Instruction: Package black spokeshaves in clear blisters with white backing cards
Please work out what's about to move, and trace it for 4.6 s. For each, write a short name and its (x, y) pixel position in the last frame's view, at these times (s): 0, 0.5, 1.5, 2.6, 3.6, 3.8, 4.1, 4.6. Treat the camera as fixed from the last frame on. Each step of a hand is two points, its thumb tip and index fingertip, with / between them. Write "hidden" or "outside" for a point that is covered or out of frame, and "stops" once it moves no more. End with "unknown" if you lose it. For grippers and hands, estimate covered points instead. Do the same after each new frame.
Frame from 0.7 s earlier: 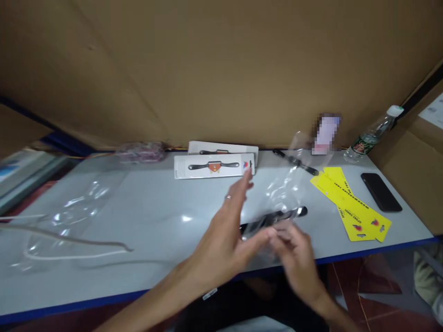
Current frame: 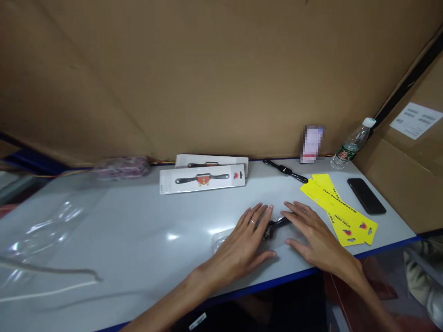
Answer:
black spokeshave: (269, 229) (264, 232) (239, 230) (242, 237) stops
clear plastic blister: (267, 234) (265, 237) (240, 228) (244, 235) (244, 239) (244, 239) (242, 238) (240, 238)
white and yellow backing card: (338, 210) (338, 210) (339, 206) hidden (337, 264) (336, 263) (333, 259) (307, 256)
left hand: (271, 251)/(271, 207) (240, 244)/(248, 229) (209, 232)/(213, 237) (249, 249)/(260, 218) (251, 259)/(259, 219) (251, 258)/(260, 219) (250, 256)/(259, 218) (250, 261)/(258, 218)
right hand: (288, 238)/(279, 216) (289, 228)/(282, 219) (325, 215)/(328, 202) unknown

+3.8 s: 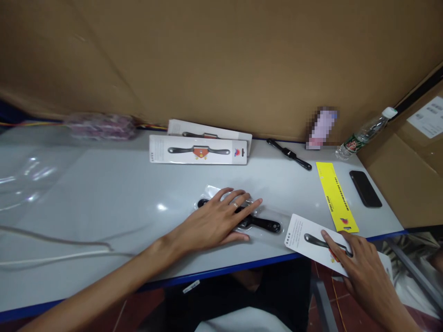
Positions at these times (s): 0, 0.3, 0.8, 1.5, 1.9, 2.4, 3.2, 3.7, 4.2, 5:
black spokeshave: (244, 219) (242, 218) (241, 218) (233, 209) (231, 212) (223, 212) hidden hidden hidden hidden
clear plastic blister: (244, 219) (243, 218) (241, 218) (233, 211) (231, 214) (223, 214) (245, 222) (253, 215) (252, 214) (257, 211)
white and yellow backing card: (334, 250) (332, 245) (310, 242) (289, 235) (291, 231) (282, 222) (246, 219) (260, 215) (248, 213) (253, 210)
left hand: (251, 237)/(262, 201) (250, 236)/(261, 199) (249, 240)/(260, 199) (246, 242)/(258, 200) (232, 221)/(236, 189) (232, 217)/(237, 189) (257, 230)/(260, 191) (236, 221)/(241, 185) (244, 221)/(247, 188) (212, 211)/(196, 193)
right hand: (351, 259)/(325, 231) (347, 253)/(321, 227) (318, 239)/(304, 214) (333, 249)/(328, 246) (325, 242)/(325, 242) (315, 228)/(318, 234) (285, 227)/(288, 230) (303, 219)/(307, 214) (284, 216)/(297, 205) (298, 210)/(303, 206)

